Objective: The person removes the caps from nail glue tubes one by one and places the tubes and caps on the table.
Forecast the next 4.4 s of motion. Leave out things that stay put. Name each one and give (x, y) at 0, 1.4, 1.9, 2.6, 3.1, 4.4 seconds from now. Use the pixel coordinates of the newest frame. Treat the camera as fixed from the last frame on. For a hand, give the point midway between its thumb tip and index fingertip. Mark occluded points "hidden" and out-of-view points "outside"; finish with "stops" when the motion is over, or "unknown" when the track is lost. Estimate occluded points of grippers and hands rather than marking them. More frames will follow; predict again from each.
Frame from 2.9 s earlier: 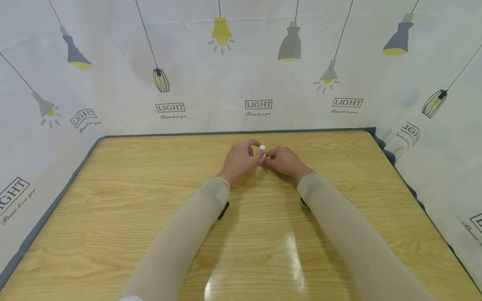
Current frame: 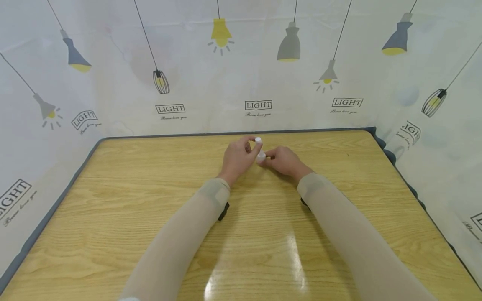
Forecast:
white nail glue brush cap: (258, 140) (259, 144) (257, 144) (251, 151) (250, 158) (250, 158)
left hand: (259, 142) (257, 149) (257, 144) (253, 150) (254, 160) (252, 160)

